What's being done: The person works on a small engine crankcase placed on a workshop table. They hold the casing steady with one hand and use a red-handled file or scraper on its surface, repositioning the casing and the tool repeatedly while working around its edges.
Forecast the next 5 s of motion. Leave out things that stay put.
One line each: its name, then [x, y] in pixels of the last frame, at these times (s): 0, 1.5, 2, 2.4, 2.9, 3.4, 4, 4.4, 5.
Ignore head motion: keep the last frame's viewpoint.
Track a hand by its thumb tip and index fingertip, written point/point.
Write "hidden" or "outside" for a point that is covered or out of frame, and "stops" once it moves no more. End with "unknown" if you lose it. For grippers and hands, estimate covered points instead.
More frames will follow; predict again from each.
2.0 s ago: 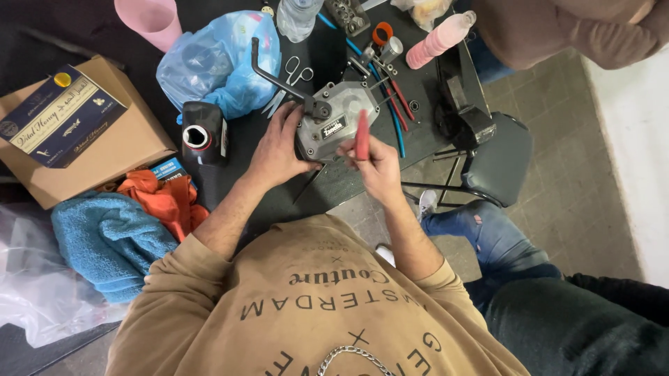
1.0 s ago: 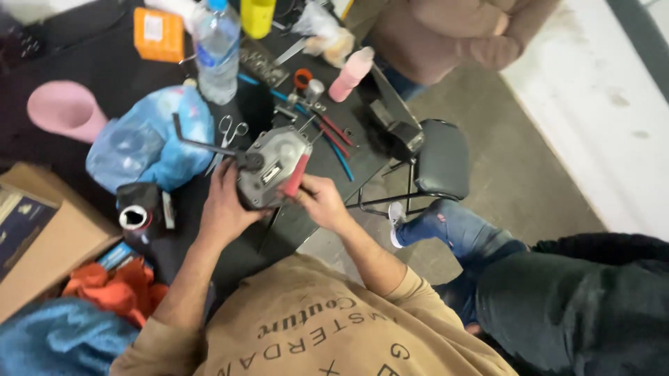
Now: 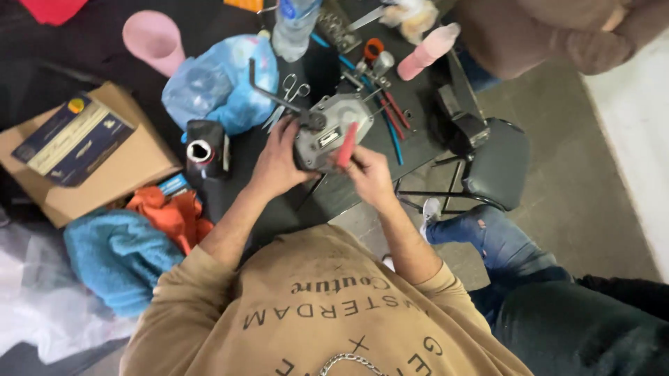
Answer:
red T-handle hex wrench: [347, 146] [327, 138] [315, 142] [296, 244] [332, 195] [401, 67] [398, 69] [393, 75] [393, 58]
right hand: [337, 161]/[332, 154] [313, 159]/[320, 148] [311, 161]/[318, 145] [296, 210]/[287, 204] [346, 192]/[335, 188] [394, 82]/[390, 72] [381, 83]/[379, 74] [376, 83]/[374, 71] [377, 81]/[371, 72]

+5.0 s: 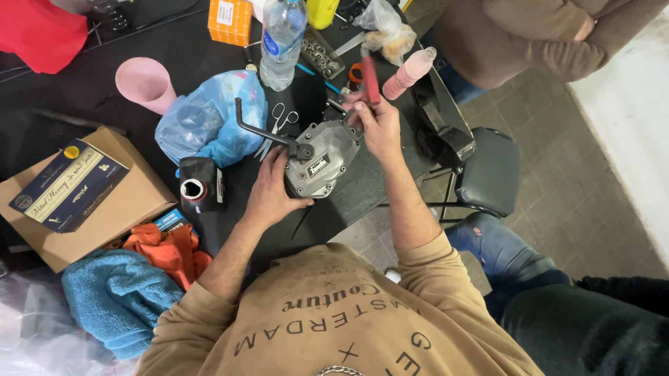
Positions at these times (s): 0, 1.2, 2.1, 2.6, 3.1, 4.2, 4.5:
red T-handle hex wrench: [369, 81] [366, 90] [380, 90] [365, 95] [348, 102] [333, 119] [320, 106]
right hand: [355, 104]/[350, 95] [350, 108]/[354, 95] [360, 105]/[354, 97] [352, 103]/[353, 94] [329, 116]/[324, 112] [311, 128]/[327, 118] [317, 121]/[312, 113]

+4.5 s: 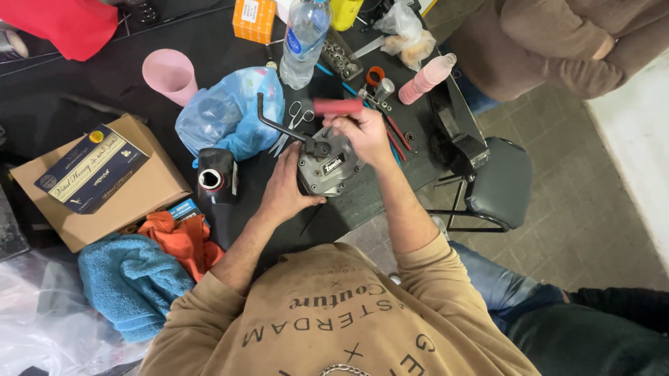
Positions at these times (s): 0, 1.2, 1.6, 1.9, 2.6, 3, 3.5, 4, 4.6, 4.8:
red T-handle hex wrench: [338, 108] [345, 111] [345, 99] [348, 101] [332, 134] [315, 141] [313, 137] [327, 134] [313, 137] [312, 134]
right hand: [333, 121]/[329, 114] [336, 119]/[331, 113] [333, 122]/[332, 112] [336, 119]/[332, 111] [319, 151]/[314, 149] [314, 159]/[304, 154] [311, 151]/[307, 142] [307, 152]/[305, 143] [306, 156]/[305, 145] [309, 152]/[302, 142]

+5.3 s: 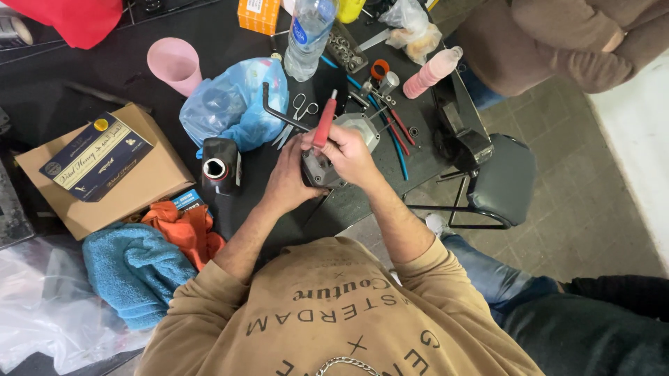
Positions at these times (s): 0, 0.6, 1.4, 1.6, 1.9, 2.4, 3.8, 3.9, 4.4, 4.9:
red T-handle hex wrench: [325, 123] [329, 132] [318, 134] [342, 140] [363, 130] [421, 107] [409, 114] [406, 114] [416, 108] [416, 102]
right hand: [314, 144]/[308, 139] [314, 146]/[309, 138] [305, 146]/[305, 137] [321, 150]/[318, 143] [347, 138]/[341, 133] [404, 117]/[399, 113] [388, 119]/[394, 109] [392, 119]/[392, 112] [394, 117]/[392, 109] [390, 115]/[399, 104]

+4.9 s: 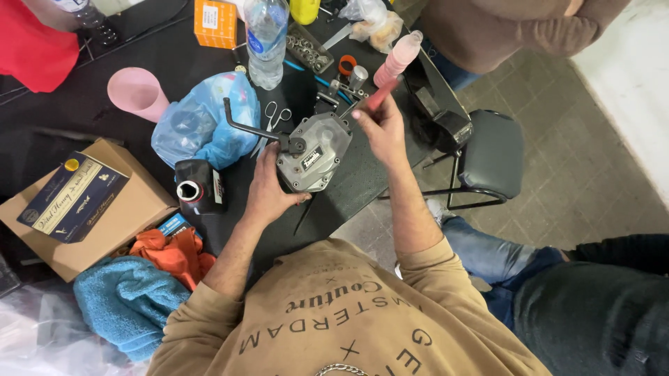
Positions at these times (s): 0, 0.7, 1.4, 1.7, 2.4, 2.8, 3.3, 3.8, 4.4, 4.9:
red T-handle hex wrench: [380, 95] [376, 95] [359, 129] [354, 137] [363, 137] [357, 133] [355, 137] [355, 133] [336, 156] [314, 167]
right hand: [357, 112]/[364, 100] [359, 114]/[358, 106] [349, 147]/[343, 146] [340, 151]/[343, 143] [345, 149]/[353, 142] [343, 149]/[345, 139] [339, 149]/[347, 141] [345, 144]/[346, 131] [321, 166]/[316, 168] [304, 176]/[298, 172]

